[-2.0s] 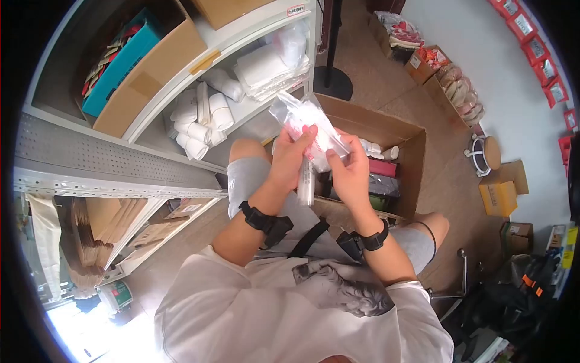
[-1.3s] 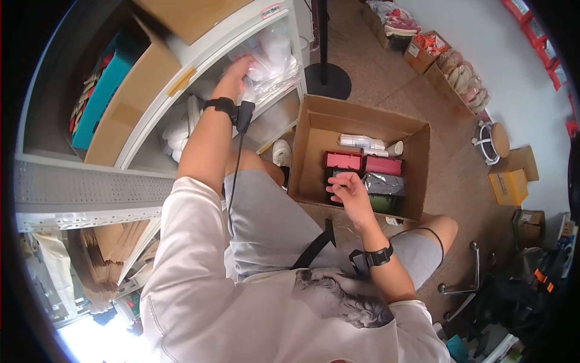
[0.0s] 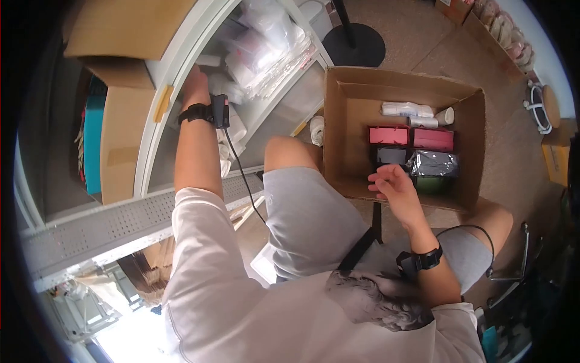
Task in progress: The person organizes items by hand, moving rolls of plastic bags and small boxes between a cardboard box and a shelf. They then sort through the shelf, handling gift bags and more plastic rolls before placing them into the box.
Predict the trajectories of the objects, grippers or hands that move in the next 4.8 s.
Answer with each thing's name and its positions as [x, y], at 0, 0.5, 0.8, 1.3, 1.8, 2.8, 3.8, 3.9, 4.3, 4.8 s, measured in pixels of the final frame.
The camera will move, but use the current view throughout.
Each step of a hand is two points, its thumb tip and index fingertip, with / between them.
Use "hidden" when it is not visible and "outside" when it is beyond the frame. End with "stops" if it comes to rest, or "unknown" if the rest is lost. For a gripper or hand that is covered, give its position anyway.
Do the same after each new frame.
left hand: [198, 72]/[190, 59] [227, 25]/[213, 26] [230, 22]/[222, 23] [217, 112]/[211, 113] [206, 124]/[193, 123] [185, 91]/[166, 93] [177, 136]/[170, 133] [181, 136]/[174, 137] [204, 129]/[187, 131] [235, 80]/[227, 89]
right hand: [379, 180]/[378, 172] [374, 174]/[374, 168] [374, 173]/[374, 167] [376, 172]/[375, 167] [373, 171]/[372, 166] [373, 170]/[372, 165] stops

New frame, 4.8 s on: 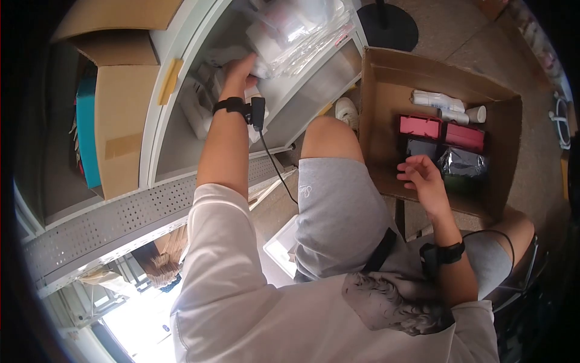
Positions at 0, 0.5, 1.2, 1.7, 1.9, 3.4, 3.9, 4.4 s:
bag roll with blue stripe: [237, 60] [227, 65] [192, 114] [191, 99] [194, 96] [206, 86] [203, 99] [220, 72]
left hand: [257, 54]/[247, 64] [220, 64]/[227, 63] [182, 118]/[179, 124] [204, 114]/[183, 112] [209, 110]/[184, 107] [215, 112]/[193, 106] [212, 115]/[195, 106] [217, 102]/[190, 96]
right hand: [408, 168]/[407, 162] [411, 168]/[409, 162] [410, 169]/[409, 163] [408, 167]/[406, 162] [408, 169]/[406, 163] [454, 117]/[454, 112] [467, 117]/[466, 111] [494, 131]/[481, 110]

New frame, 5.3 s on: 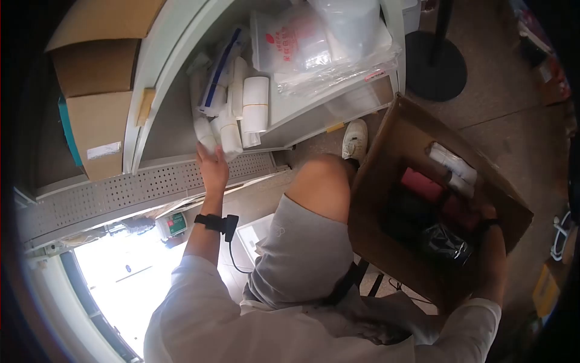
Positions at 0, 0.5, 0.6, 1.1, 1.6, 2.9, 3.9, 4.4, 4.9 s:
small white bag roll: [461, 185] [461, 185] [461, 185] [440, 171] [432, 223] [191, 114] [188, 122] stops
long white bag roll with blue lettering: [453, 162] [453, 162] [453, 162] [453, 162] [453, 162] [444, 165] [467, 262] [448, 299] [405, 267]
left hand: [216, 146]/[197, 139] [242, 146]/[217, 130] [241, 146]/[216, 130] [240, 144]/[215, 128] [361, 270]/[389, 230] [215, 125]/[192, 112] [208, 167]/[187, 150] [428, 293]/[460, 287] [399, 296]/[418, 268]
right hand: [473, 189]/[478, 177] [468, 188]/[469, 180] [468, 185]/[469, 177] [448, 182]/[456, 169] [450, 244]/[451, 219] [468, 184]/[471, 181] [466, 284]/[485, 272] [451, 305]/[467, 297] [476, 269]/[479, 264]

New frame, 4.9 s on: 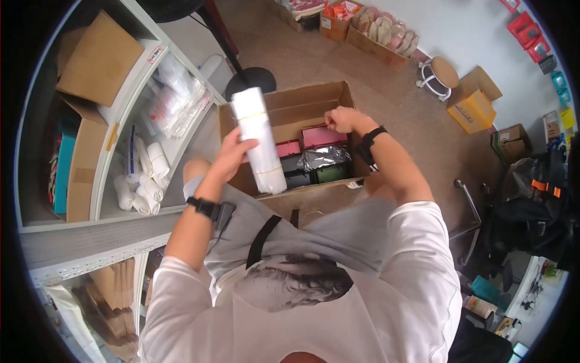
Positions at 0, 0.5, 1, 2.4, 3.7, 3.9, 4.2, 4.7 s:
bag roll with blue stripe: [132, 152] [132, 152] [132, 152] [132, 152] [132, 152] [132, 152] [140, 164] [133, 136]
long white bag roll with blue lettering: [258, 141] [184, 196] [161, 222] [165, 267] [180, 181] [186, 180] [171, 182] [160, 182]
left hand: [256, 140]/[258, 130] [147, 197]/[176, 178] [132, 244]/[143, 218] [150, 286]/[151, 262] [158, 179]/[164, 178] [165, 180]/[171, 182] [151, 186]/[158, 190] [139, 191]/[148, 187]
right hand: [332, 128]/[332, 125] [380, 112]/[382, 110] [515, 123]/[508, 123] [315, 156]/[320, 152] [146, 179]/[153, 166] [133, 168]/[137, 153] [124, 181]/[133, 172] [117, 145]/[118, 144]

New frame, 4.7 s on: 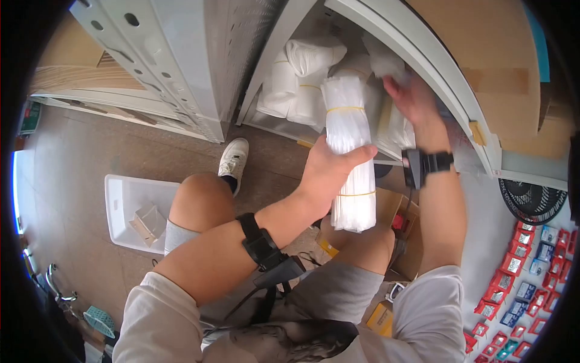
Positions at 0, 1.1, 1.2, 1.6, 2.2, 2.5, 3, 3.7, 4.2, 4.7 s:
bag roll with blue stripe: [385, 59] [387, 213] [381, 205] [376, 196] [405, 74] [374, 42] [377, 41] hidden hidden hidden
long white bag roll with blue lettering: [350, 152] [356, 207] [346, 196] [341, 164] [355, 156] [366, 166] [370, 160] [351, 160] [357, 168] [357, 175]
left hand: [370, 148]/[350, 138] [357, 207]/[375, 192] [343, 194]/[366, 184] [346, 160]/[361, 151] [374, 149]/[365, 145] [389, 162]/[374, 153] [395, 156]/[376, 146] [372, 156]/[347, 151] [379, 169]/[352, 166] [379, 176]/[351, 172]
right hand: [411, 60]/[403, 52] [399, 142]/[397, 149] [388, 111]/[387, 115] [350, 167]/[354, 130] [400, 73]/[408, 50] [403, 58]/[413, 35] [399, 61]/[411, 44] [340, 20]/[333, 13] [349, 18]/[348, 4] [328, 19]/[325, 7]

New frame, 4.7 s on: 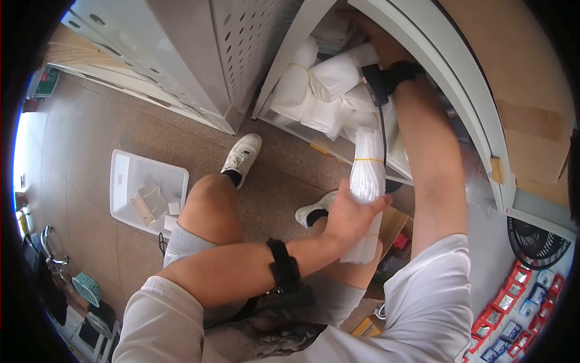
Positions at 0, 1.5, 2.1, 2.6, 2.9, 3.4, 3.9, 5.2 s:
long white bag roll with blue lettering: [365, 192] [371, 247] [375, 313] [449, 258] [410, 103] [398, 47] [399, 52] hidden
silver and clear bag pack: hidden [369, 315] [347, 362] [332, 335] [332, 324] [319, 287] [317, 283] [330, 339]
left hand: [388, 198]/[360, 188] [389, 239]/[390, 234] [377, 332]/[376, 305] [350, 328]/[364, 295] [348, 318]/[362, 288] [351, 310]/[363, 282] [347, 313]/[363, 283] [308, 334]/[346, 287]
right hand: [359, 23]/[357, 10] [376, 337]/[394, 292] [374, 335]/[385, 298] [449, 277]/[453, 237] [407, 139]/[429, 109] [402, 59]/[407, 42] [404, 67]/[409, 53] [392, 327]/[399, 315]

